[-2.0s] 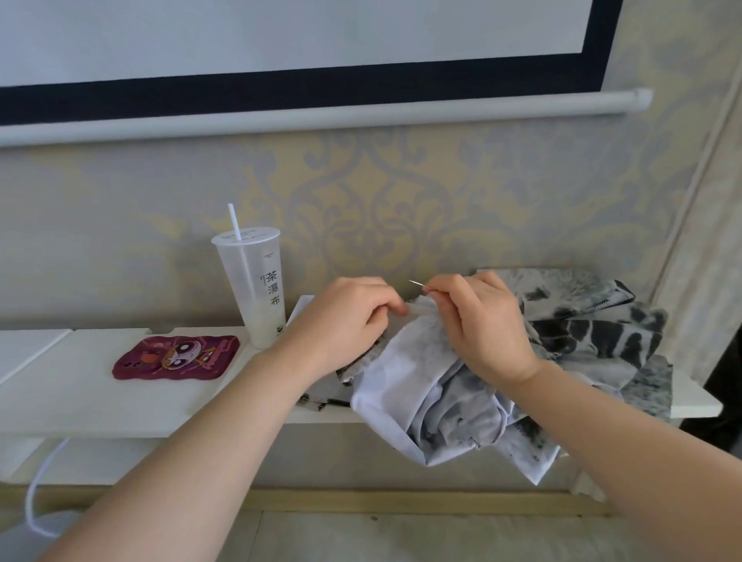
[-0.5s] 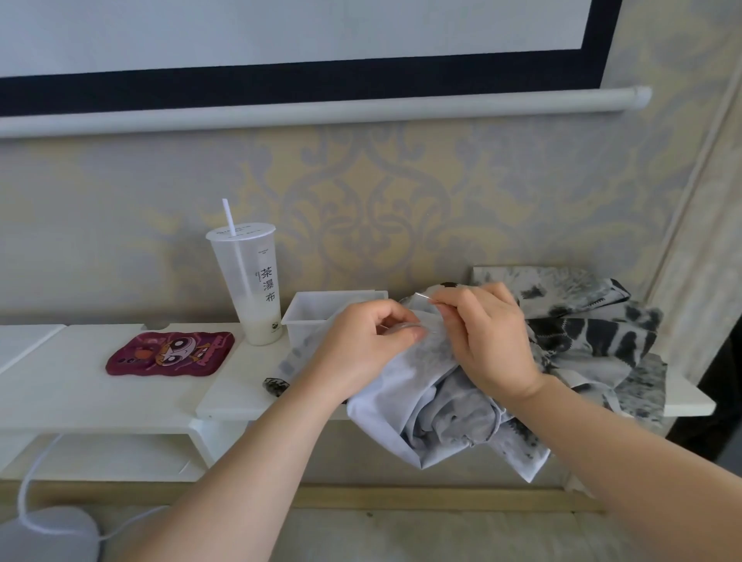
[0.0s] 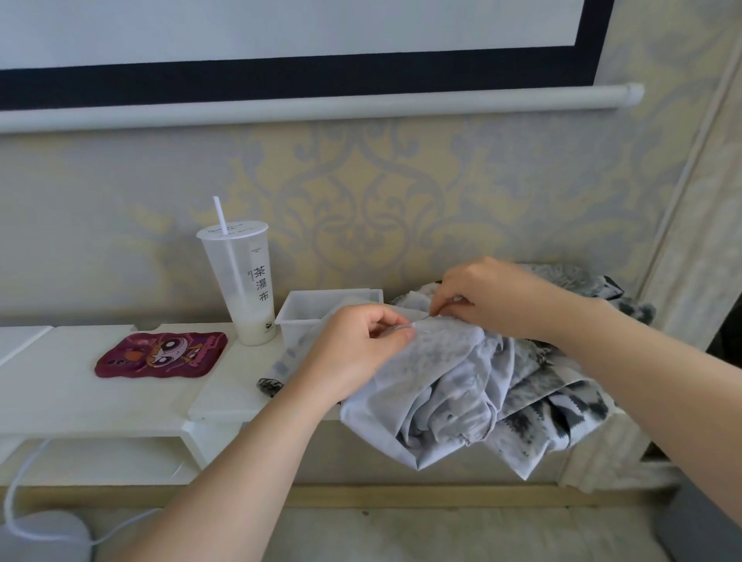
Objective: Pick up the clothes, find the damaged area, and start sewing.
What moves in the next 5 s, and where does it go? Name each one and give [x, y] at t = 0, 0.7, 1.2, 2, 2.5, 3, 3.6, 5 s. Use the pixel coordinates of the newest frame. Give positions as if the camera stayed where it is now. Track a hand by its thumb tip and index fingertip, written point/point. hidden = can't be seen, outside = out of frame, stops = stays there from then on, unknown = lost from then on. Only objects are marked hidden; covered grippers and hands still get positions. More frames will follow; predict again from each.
sewing needle with white thread: hidden hidden [400, 320] [424, 295] [436, 259] [424, 316] [396, 327] [382, 318]
left hand: [415, 326]/[417, 329] [415, 330]/[416, 332] [408, 315]/[413, 319] [401, 311]/[406, 315] [396, 301]/[399, 307] [392, 324]/[395, 327] [381, 316]/[388, 318] [378, 304]/[384, 308]
right hand: [438, 301]/[424, 313] [429, 310]/[413, 322] [402, 324]/[399, 326] [399, 324]/[408, 334] [408, 285]/[402, 286] [424, 305]/[430, 312] [407, 327]/[414, 346] [393, 324]/[380, 324]

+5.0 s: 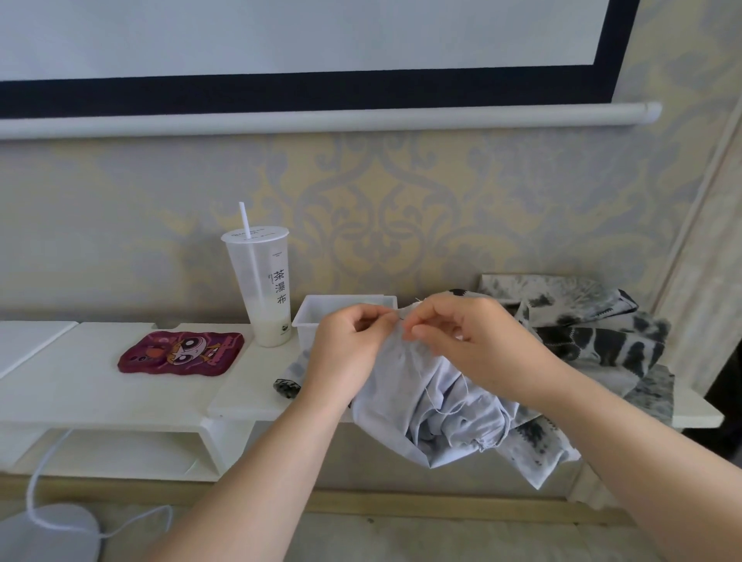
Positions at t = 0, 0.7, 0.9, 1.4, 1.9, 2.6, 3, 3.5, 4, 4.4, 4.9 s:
sewing needle with white thread: [401, 323] [414, 283] [471, 250] [447, 276] [422, 303] [432, 323] [430, 323] [413, 315] [447, 218] [463, 180] [415, 301]
left hand: [395, 310]/[402, 314] [410, 317]/[415, 320] [406, 315]/[411, 320] [408, 312]/[416, 316] [417, 332]/[422, 332] [416, 329]/[419, 333] [414, 330]/[417, 333] [413, 323]/[418, 325] [405, 318]/[412, 323] [389, 325]/[392, 328] [392, 320]/[400, 322]
right hand: [412, 329]/[399, 329] [408, 300]/[406, 310] [473, 245]/[471, 248] [455, 246]/[453, 263] [434, 308]/[439, 318] [447, 307]/[430, 321] [448, 308]/[431, 323] [420, 311]/[405, 313] [449, 213]/[458, 229] [454, 184]/[461, 191] [415, 321]/[418, 326]

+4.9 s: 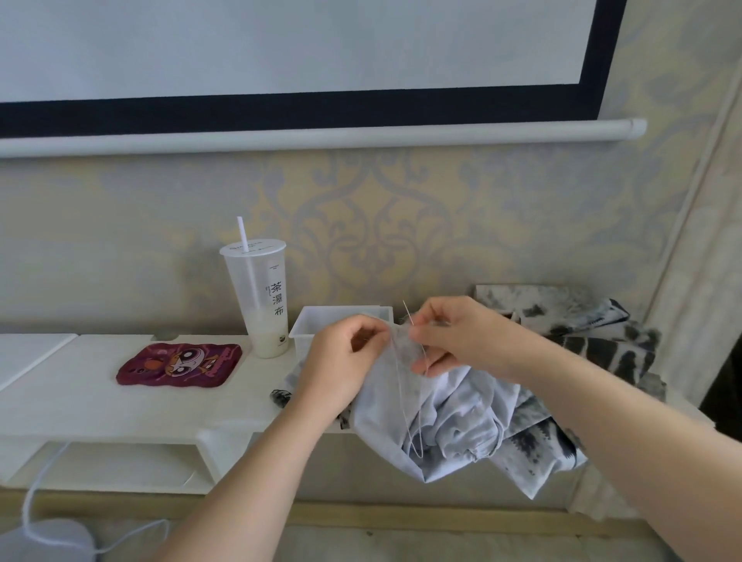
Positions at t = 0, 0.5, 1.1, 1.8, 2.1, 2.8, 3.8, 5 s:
sewing needle with white thread: [408, 313] [414, 309] [406, 352] [395, 345] [397, 337] [401, 317] [413, 331] hidden
left hand: [387, 331]/[394, 333] [389, 338]/[393, 338] [390, 336]/[396, 336] [391, 340]/[400, 341] [388, 332]/[400, 334] [407, 344]/[421, 344] [402, 336]/[411, 336] [404, 359]/[408, 363]
right hand: [408, 332]/[412, 337] [420, 325]/[421, 330] [408, 357]/[412, 367] [396, 348]/[400, 344] [397, 353]/[390, 355] [398, 337]/[391, 345] [424, 325]/[422, 331] [433, 345]/[416, 355]

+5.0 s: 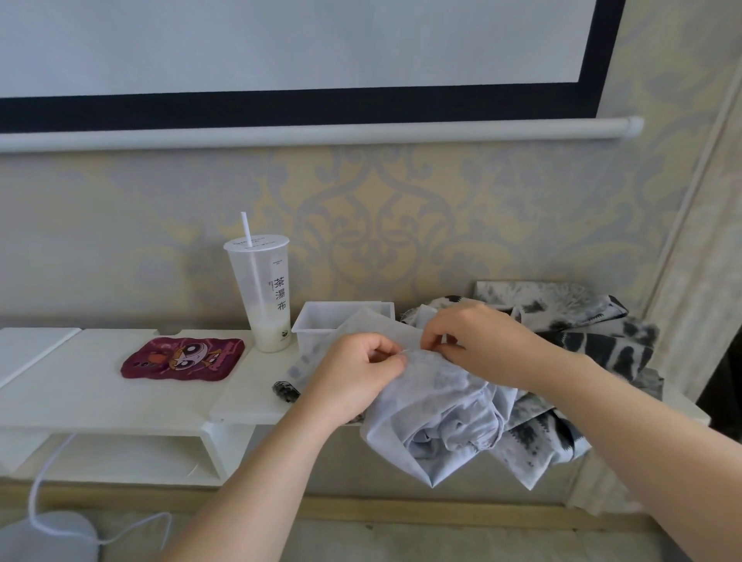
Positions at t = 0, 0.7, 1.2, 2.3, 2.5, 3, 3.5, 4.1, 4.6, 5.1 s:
sewing needle with white thread: hidden [426, 336] hidden hidden hidden hidden hidden hidden hidden [436, 271]
left hand: [406, 352]/[410, 356] [411, 353]/[417, 355] [405, 344]/[411, 354] [392, 332]/[397, 334] [396, 342]/[401, 341] [392, 335]/[394, 337] [392, 334]/[398, 338] [387, 328]/[394, 330] [394, 333]/[401, 338] [396, 337]/[399, 346]
right hand: [435, 339]/[417, 349] [423, 344]/[413, 346] [437, 273]/[438, 285] [417, 315]/[415, 315] [428, 333]/[449, 348] [432, 319]/[404, 303] [418, 345]/[415, 342] [402, 343]/[406, 343] [398, 348]/[406, 333] [422, 285]/[414, 297]

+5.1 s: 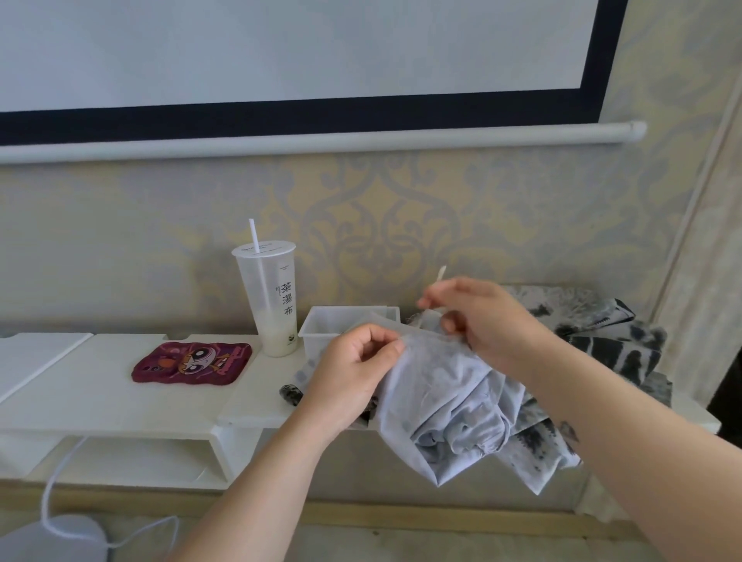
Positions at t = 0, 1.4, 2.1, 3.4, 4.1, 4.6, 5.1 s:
sewing needle with white thread: [441, 276] hidden hidden hidden hidden [465, 227] [409, 324]
left hand: [402, 341]/[405, 350] [417, 354]/[416, 357] [423, 365]/[421, 363] [411, 356]/[411, 353] [412, 345]/[416, 346] [396, 339]/[400, 342] [392, 330]/[396, 333]
right hand: [427, 290]/[420, 301] [440, 328]/[448, 335] [443, 327]/[453, 335] [441, 345]/[423, 349] [426, 357]/[404, 341] [451, 242]/[463, 256] [415, 319]/[413, 321]

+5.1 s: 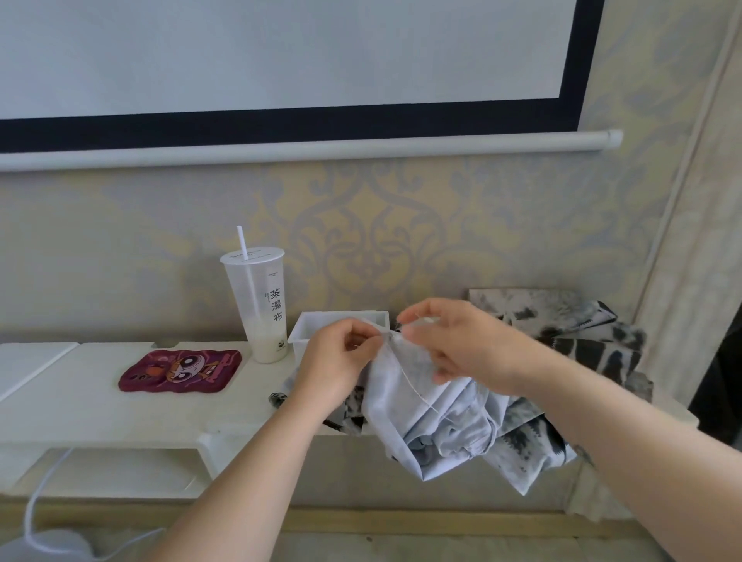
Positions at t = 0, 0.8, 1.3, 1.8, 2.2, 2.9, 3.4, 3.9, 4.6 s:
sewing needle with white thread: [395, 329] [394, 346] [393, 356] [392, 352] [397, 337] [405, 308] [403, 317] [400, 328] [433, 292]
left hand: [379, 335]/[383, 338] [380, 351]/[382, 349] [379, 349]/[382, 348] [385, 350]/[390, 351] [373, 339]/[380, 339] [393, 353]/[397, 357] [386, 350]/[391, 353] [385, 348]/[394, 343] [383, 366]/[369, 356]
right hand: [401, 324]/[399, 326] [430, 308]/[404, 297] [402, 357]/[400, 356] [402, 353]/[398, 351] [389, 362]/[384, 366] [392, 324]/[389, 338] [439, 282]/[436, 294] [387, 349]/[420, 360] [413, 323]/[449, 325]

